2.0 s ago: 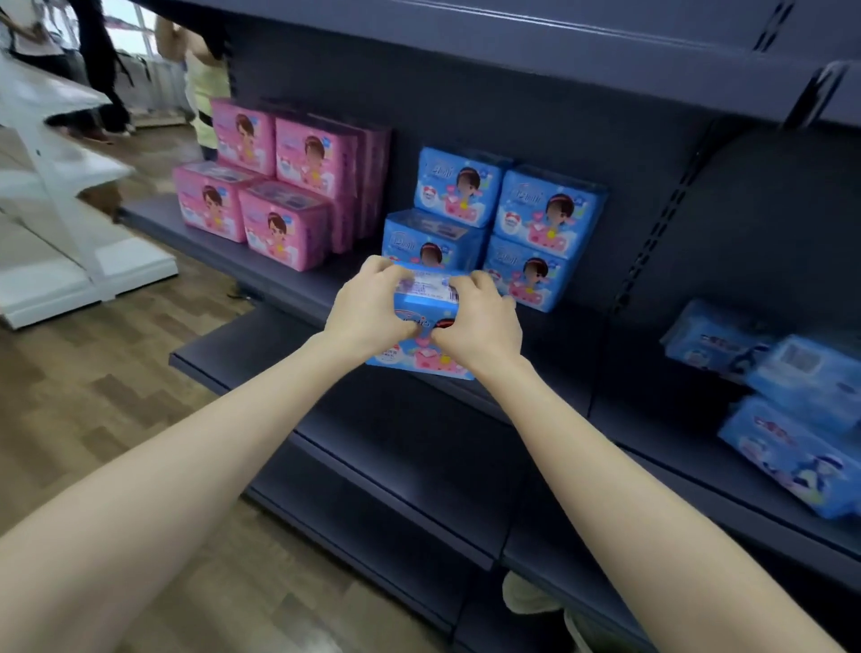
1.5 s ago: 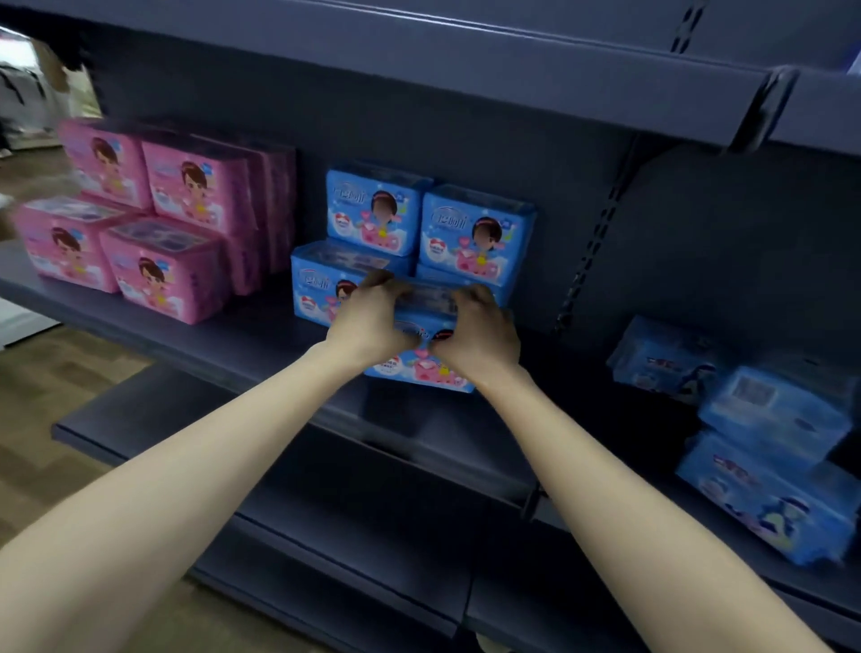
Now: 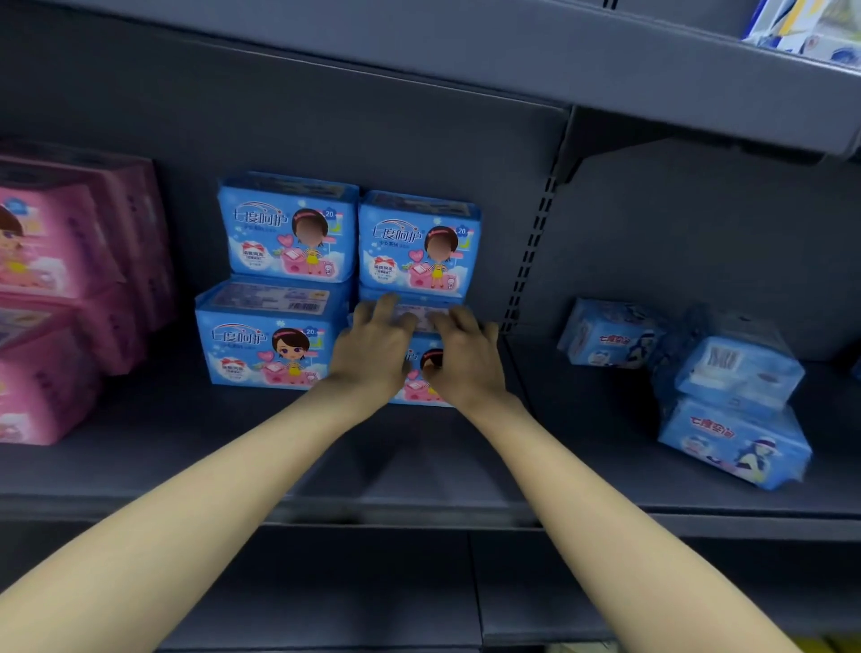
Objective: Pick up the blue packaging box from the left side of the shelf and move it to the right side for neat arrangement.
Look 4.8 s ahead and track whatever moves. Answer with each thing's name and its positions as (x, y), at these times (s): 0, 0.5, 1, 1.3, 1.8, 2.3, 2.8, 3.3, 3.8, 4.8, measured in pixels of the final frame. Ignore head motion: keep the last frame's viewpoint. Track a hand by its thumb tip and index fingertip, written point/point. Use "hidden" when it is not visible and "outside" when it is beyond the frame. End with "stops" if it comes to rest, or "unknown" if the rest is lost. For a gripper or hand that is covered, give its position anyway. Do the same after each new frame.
blue pack with cartoon girl: (414, 357) (410, 354) (411, 350) (411, 350) (422, 352) (397, 350) (397, 350) hidden hidden hidden
left hand: (409, 355)/(407, 312) (402, 351)/(403, 306) (403, 350)/(405, 304) (401, 348)/(404, 302) (405, 345)/(407, 302) (498, 395)/(502, 357) (648, 462)/(647, 429) outside outside outside
right hand: (427, 355)/(427, 313) (424, 350)/(424, 307) (423, 349)/(423, 307) (422, 350)/(422, 307) (429, 347)/(434, 308) (530, 410)/(542, 365) (699, 494)/(715, 457) outside outside outside

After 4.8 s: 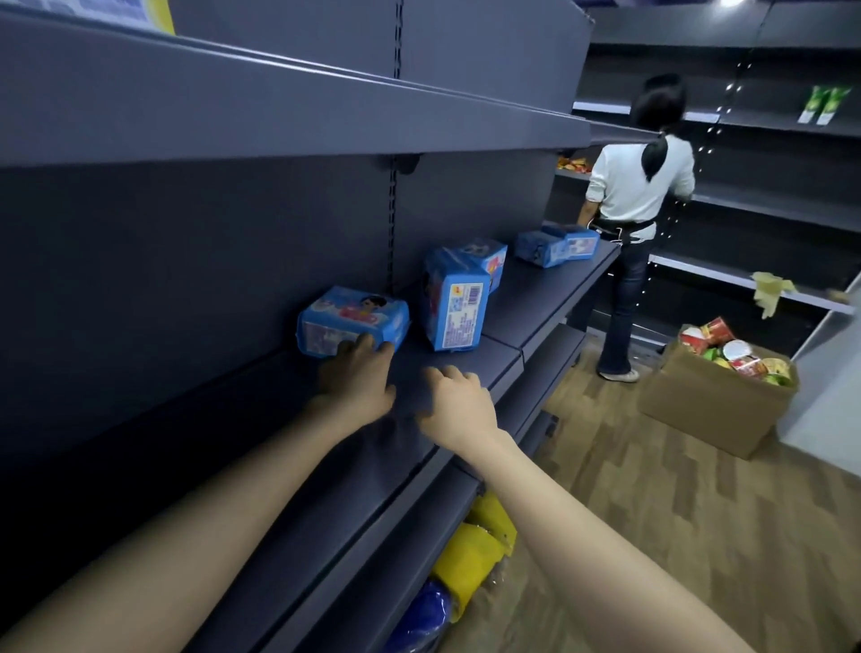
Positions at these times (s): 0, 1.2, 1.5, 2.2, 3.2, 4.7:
blue pack with cartoon girl: (352, 323) (352, 330) (348, 332) (325, 324) (322, 352) (310, 366)
left hand: (393, 381)/(386, 349) (358, 345)/(339, 313) (342, 350)/(322, 323) (341, 319)/(307, 326) (336, 359)/(260, 291) (333, 367)/(298, 328)
right hand: (419, 410)/(426, 371) (374, 347)/(379, 299) (369, 349)/(369, 301) (360, 335)/(367, 299) (368, 296)/(366, 327) (336, 359)/(318, 323)

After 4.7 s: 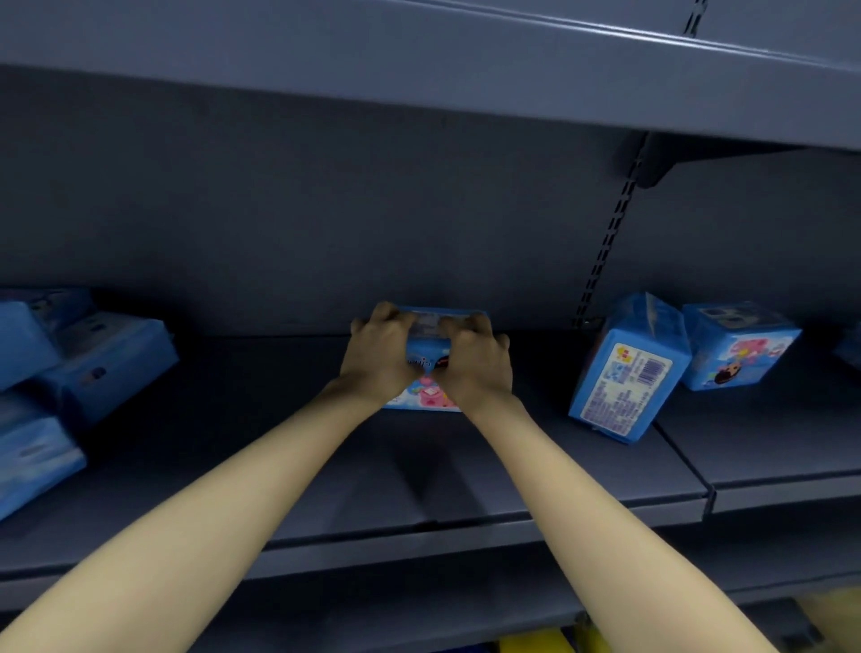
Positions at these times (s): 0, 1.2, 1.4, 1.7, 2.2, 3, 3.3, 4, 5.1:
blue pack with cartoon girl: (428, 358) outside outside outside outside outside outside outside outside
left hand: (423, 368)/(415, 315) outside outside outside outside outside outside outside outside
right hand: (435, 363)/(441, 320) outside outside outside outside outside outside outside outside

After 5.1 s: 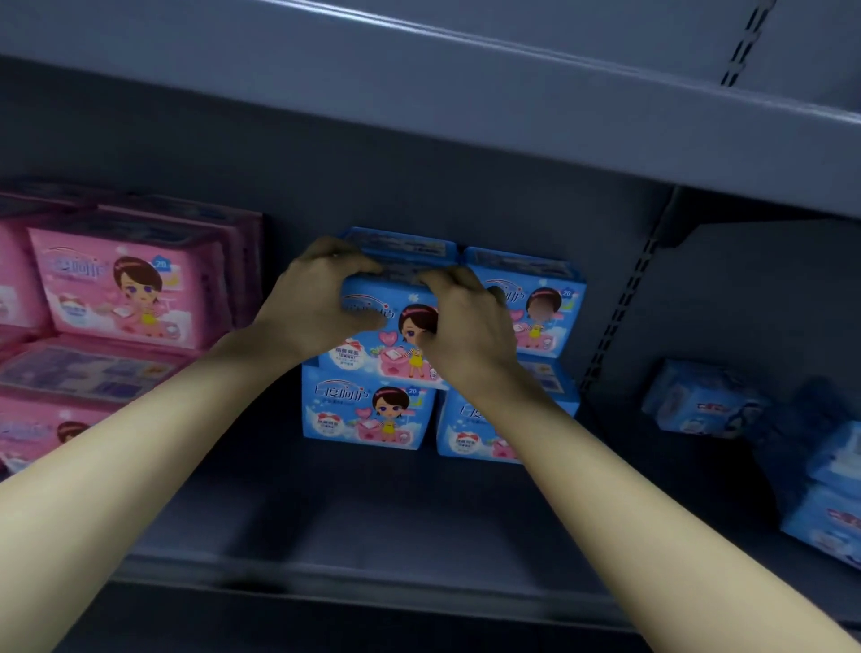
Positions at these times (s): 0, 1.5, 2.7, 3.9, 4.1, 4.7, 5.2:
blue pack with cartoon girl: (387, 326) (378, 319) (405, 321) hidden hidden hidden hidden
left hand: (380, 317)/(378, 262) (358, 314)/(359, 259) (690, 506)/(694, 446) outside outside outside outside
right hand: (422, 326)/(417, 271) (434, 323)/(410, 269) (703, 528)/(710, 475) outside outside outside outside

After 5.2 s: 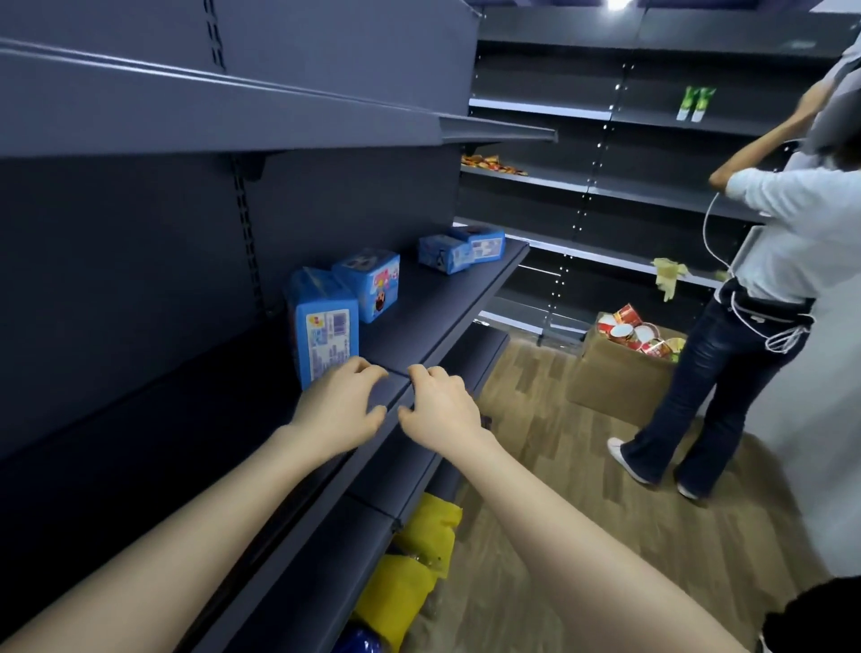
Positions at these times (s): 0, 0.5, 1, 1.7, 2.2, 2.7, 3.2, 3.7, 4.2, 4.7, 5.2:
blue pack with cartoon girl: (323, 327) (323, 327) (322, 332) (333, 326) (335, 329) (317, 307) (316, 319) (302, 331) (272, 342) (275, 354) (272, 373)
left hand: (387, 399)/(386, 361) (337, 363)/(328, 330) (285, 347)/(276, 323) (318, 344)/(303, 296) (333, 353)/(284, 282) (330, 330)/(260, 280) (334, 376)/(281, 308) (313, 385)/(262, 306) (277, 376)/(225, 328) (273, 387)/(252, 356) (261, 385)/(224, 348)
right hand: (400, 401)/(409, 368) (366, 347)/(367, 316) (335, 322)/(334, 279) (312, 298)/(349, 280) (346, 279)/(358, 285) (304, 316)/(333, 312) (330, 335)/(346, 302) (289, 293)/(311, 309) (319, 335)/(320, 290) (291, 357)/(297, 299) (287, 362)/(290, 314)

